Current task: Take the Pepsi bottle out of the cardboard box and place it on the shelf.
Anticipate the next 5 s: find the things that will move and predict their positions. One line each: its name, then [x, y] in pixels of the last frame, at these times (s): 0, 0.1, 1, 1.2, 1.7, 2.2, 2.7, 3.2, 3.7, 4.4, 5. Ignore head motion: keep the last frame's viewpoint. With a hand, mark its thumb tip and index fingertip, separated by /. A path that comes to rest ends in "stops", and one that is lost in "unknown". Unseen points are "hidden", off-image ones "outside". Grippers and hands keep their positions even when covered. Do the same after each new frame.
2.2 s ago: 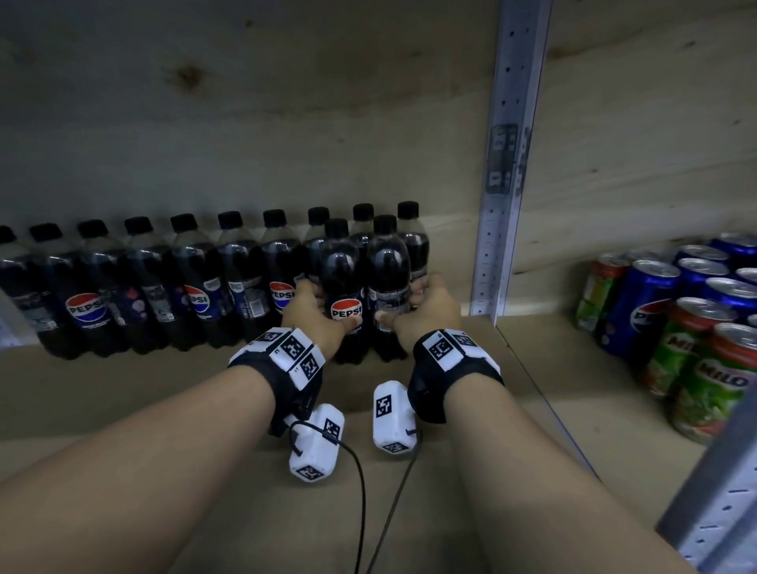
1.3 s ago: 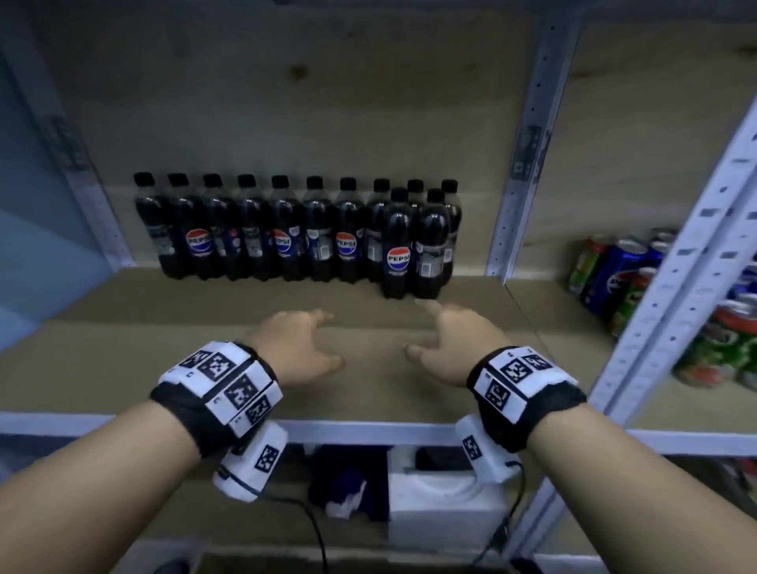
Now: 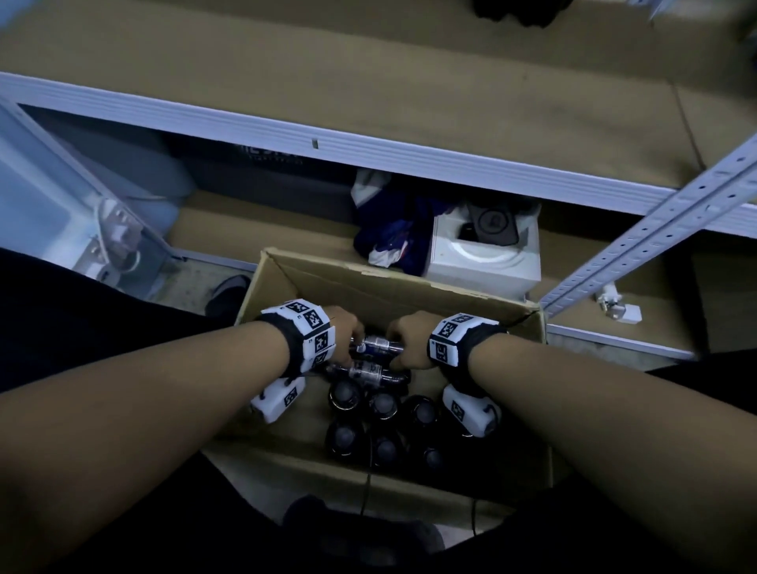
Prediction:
Pepsi bottle: [369, 374] [369, 374] [369, 374] [369, 374] [359, 364] [328, 363] [321, 366] [329, 346] [311, 297] outside outside
Pepsi bottle: [377, 347] [377, 347] [364, 341] [364, 341] [369, 342] [354, 350] [343, 351] [380, 336] [431, 289] outside outside
left hand: [350, 365]/[357, 343] [348, 366]/[355, 345] [338, 374]/[336, 354] [341, 380]/[343, 339] [344, 367]/[344, 343] [307, 365]/[304, 349] [322, 367]/[318, 341] [336, 366]/[331, 334] [311, 294]/[319, 260] outside outside
right hand: [391, 363]/[399, 342] [387, 360]/[392, 340] [386, 348]/[381, 323] [388, 363]/[380, 339] [385, 348]/[381, 338] [361, 358]/[362, 344] [354, 358]/[355, 339] [388, 362]/[382, 323] [422, 307]/[420, 272] outside outside

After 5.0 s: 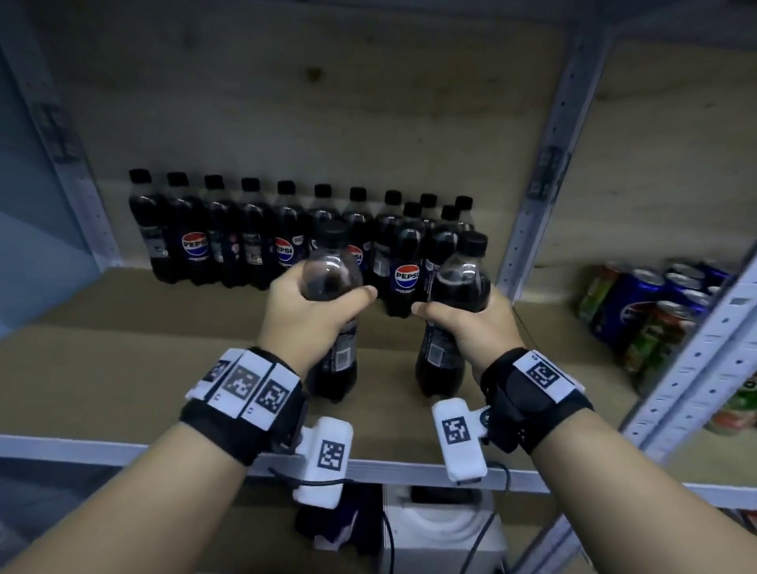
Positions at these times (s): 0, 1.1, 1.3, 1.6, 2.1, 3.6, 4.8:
Pepsi bottle: [332, 314] [344, 322] [348, 308] [344, 287] [332, 263] stops
Pepsi bottle: [453, 316] [431, 317] [420, 306] [395, 287] [371, 266] stops
left hand: [372, 288]/[350, 280] [361, 362]/[326, 337] [365, 341]/[334, 315] [363, 317]/[333, 294] [361, 288]/[329, 274] [347, 371]/[330, 337] outside
right hand: [414, 309]/[434, 287] [418, 345]/[448, 307] [407, 329]/[437, 294] [391, 308]/[418, 287] [368, 287]/[395, 270] [423, 388]/[441, 355] outside

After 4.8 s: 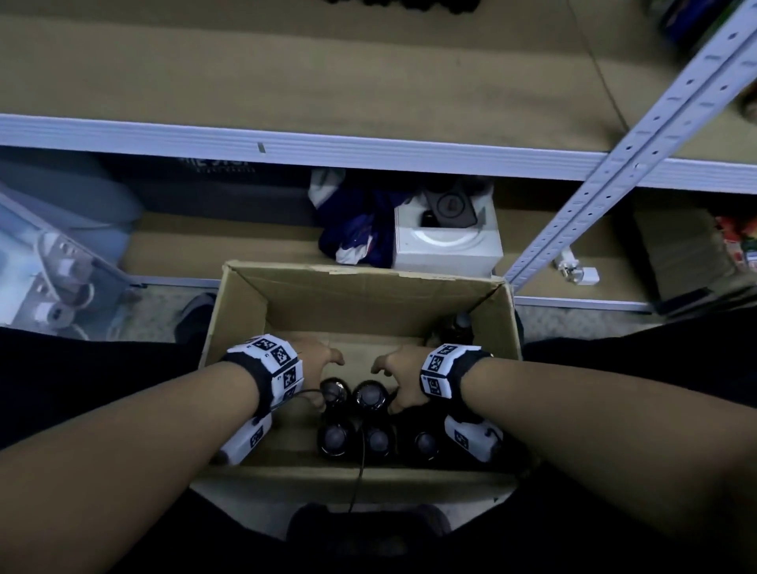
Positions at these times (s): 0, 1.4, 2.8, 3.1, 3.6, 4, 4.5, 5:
Pepsi bottle: [335, 394] [318, 353] outside outside outside outside outside outside
Pepsi bottle: [370, 399] [376, 341] outside outside outside outside outside outside
left hand: [322, 405]/[338, 354] [303, 376]/[327, 340] outside outside outside [296, 14]/outside outside outside
right hand: [388, 412]/[375, 366] [380, 365]/[366, 322] outside outside outside outside outside outside

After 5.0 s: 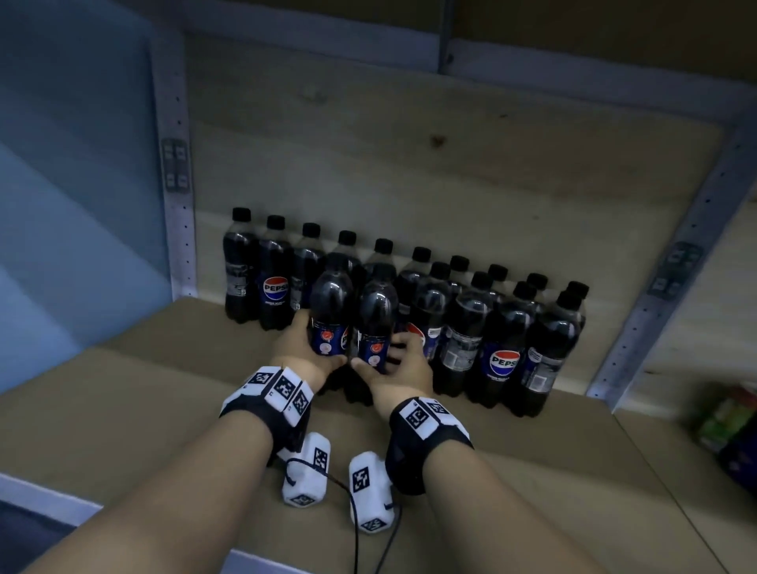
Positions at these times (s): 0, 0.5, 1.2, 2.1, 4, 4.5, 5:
Pepsi bottle: [331, 317] [336, 312] [345, 301] [338, 300] stops
Pepsi bottle: [374, 331] [378, 324] [377, 315] stops
left hand: [344, 360]/[319, 317] [383, 362]/[310, 304] [393, 339]/[323, 308] [393, 383]/[372, 347] unknown
right hand: [357, 362]/[386, 341] [392, 346]/[417, 316] [461, 302]/[499, 255] [494, 373]/[514, 309] unknown

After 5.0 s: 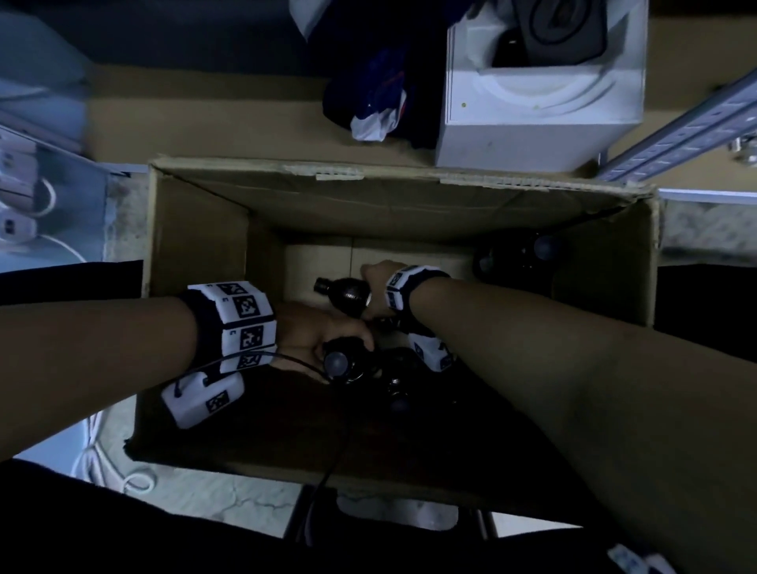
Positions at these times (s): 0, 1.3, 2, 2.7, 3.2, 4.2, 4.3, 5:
Pepsi bottle: [347, 361] [276, 437] hidden hidden hidden hidden hidden hidden
Pepsi bottle: [361, 298] [438, 274] hidden hidden hidden hidden hidden hidden
left hand: [343, 382]/[382, 341] [300, 378]/[334, 317] unknown
right hand: [374, 310]/[371, 286] [407, 320]/[408, 254] unknown

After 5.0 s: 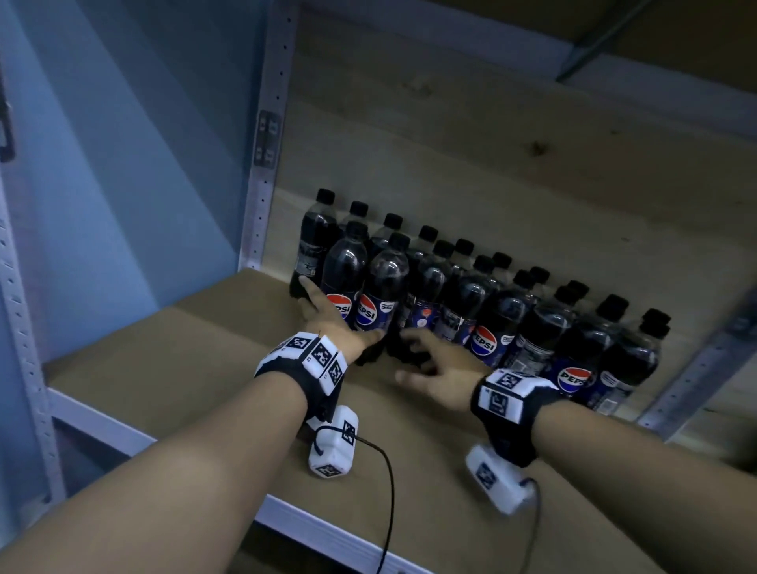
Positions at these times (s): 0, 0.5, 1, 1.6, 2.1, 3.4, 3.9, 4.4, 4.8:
Pepsi bottle: [342, 284] [345, 275] [357, 273] [356, 273] [374, 283] hidden hidden hidden hidden
Pepsi bottle: [380, 296] [380, 292] [387, 289] [388, 290] [405, 298] hidden hidden hidden hidden
left hand: [380, 330]/[299, 275] [381, 334]/[305, 275] [376, 325]/[325, 270] [376, 325]/[325, 275] [390, 384]/[366, 348] outside outside outside outside
right hand: [395, 371]/[400, 329] [447, 464]/[428, 405] [448, 464]/[429, 404] [448, 464]/[428, 406] [495, 509]/[478, 462] outside outside outside outside

